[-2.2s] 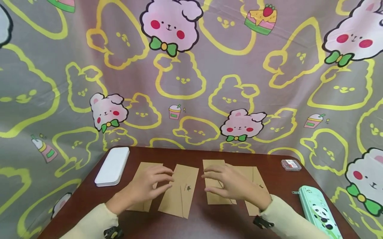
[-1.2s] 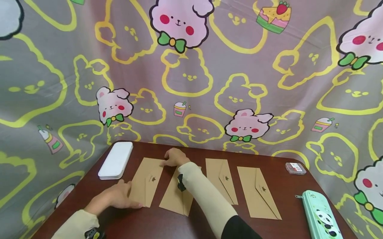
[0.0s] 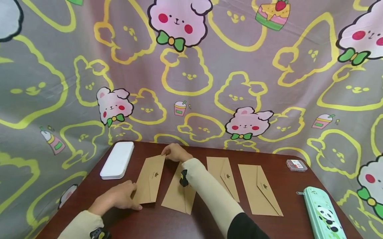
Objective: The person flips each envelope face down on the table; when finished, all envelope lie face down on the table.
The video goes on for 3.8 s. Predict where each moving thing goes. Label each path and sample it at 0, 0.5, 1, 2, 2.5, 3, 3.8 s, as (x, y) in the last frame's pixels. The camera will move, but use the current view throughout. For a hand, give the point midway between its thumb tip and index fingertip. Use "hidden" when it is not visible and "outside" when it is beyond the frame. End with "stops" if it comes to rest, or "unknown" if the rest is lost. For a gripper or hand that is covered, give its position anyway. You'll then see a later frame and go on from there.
brown paper envelope: (150, 179) (154, 173) (152, 175) (154, 176) (152, 177) (152, 175) (150, 170)
left hand: (138, 201) (146, 198) (147, 203) (158, 184) (152, 185) (150, 186) (144, 180)
right hand: (163, 158) (162, 149) (158, 148) (158, 149) (157, 150) (160, 159) (163, 153)

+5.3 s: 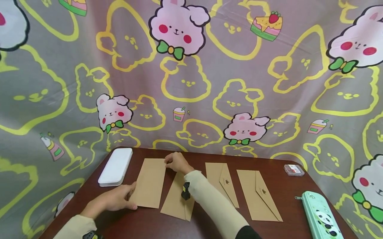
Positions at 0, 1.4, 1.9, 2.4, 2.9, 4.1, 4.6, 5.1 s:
brown paper envelope: (181, 193) (181, 193) (183, 192) (183, 192) (185, 193) (188, 188) (187, 183) (187, 185)
left hand: (136, 195) (169, 205) (175, 209) (176, 211) (177, 211) (187, 202) (185, 195) (191, 197)
right hand: (164, 165) (197, 172) (196, 181) (196, 177) (199, 172) (193, 161) (188, 157) (186, 158)

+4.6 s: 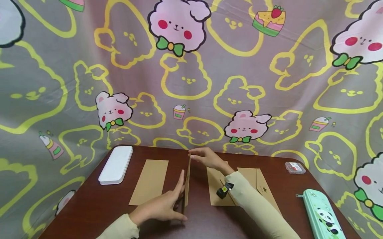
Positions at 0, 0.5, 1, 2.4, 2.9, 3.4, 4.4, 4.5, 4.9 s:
left hand: (186, 194) (191, 195) (191, 199) (190, 200) (182, 196) (177, 196) (170, 202) (169, 203) (168, 206)
right hand: (189, 156) (187, 156) (188, 157) (188, 172) (194, 163) (202, 156) (192, 168) stops

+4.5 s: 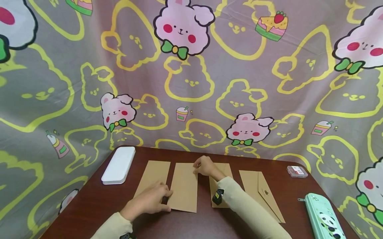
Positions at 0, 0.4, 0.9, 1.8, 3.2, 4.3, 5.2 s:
left hand: (171, 204) (170, 206) (193, 198) (215, 203) (212, 212) (219, 207) (229, 195)
right hand: (193, 170) (192, 172) (212, 166) (227, 169) (231, 172) (219, 159) (217, 158)

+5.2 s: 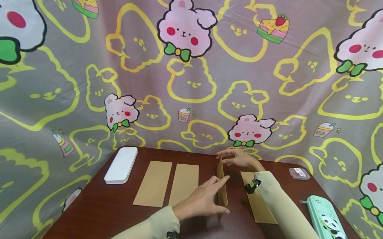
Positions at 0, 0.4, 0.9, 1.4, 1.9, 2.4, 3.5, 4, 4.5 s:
left hand: (230, 195) (233, 203) (233, 202) (233, 202) (233, 202) (227, 194) (208, 207) (205, 214) (204, 213)
right hand: (219, 159) (219, 159) (219, 164) (218, 170) (218, 170) (224, 166) (229, 165) (224, 171) (224, 173)

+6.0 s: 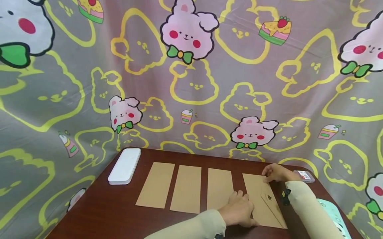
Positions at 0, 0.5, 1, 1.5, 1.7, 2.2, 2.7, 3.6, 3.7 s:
brown paper envelope: (263, 200) (259, 200) (260, 199) (259, 194) (257, 190) (256, 189) stops
left hand: (255, 223) (248, 221) (249, 221) (251, 217) (253, 211) (257, 213) (262, 201) (273, 208) (273, 208)
right hand: (265, 180) (263, 179) (265, 178) (260, 169) (256, 166) (253, 163) (252, 162) (250, 175) (250, 175)

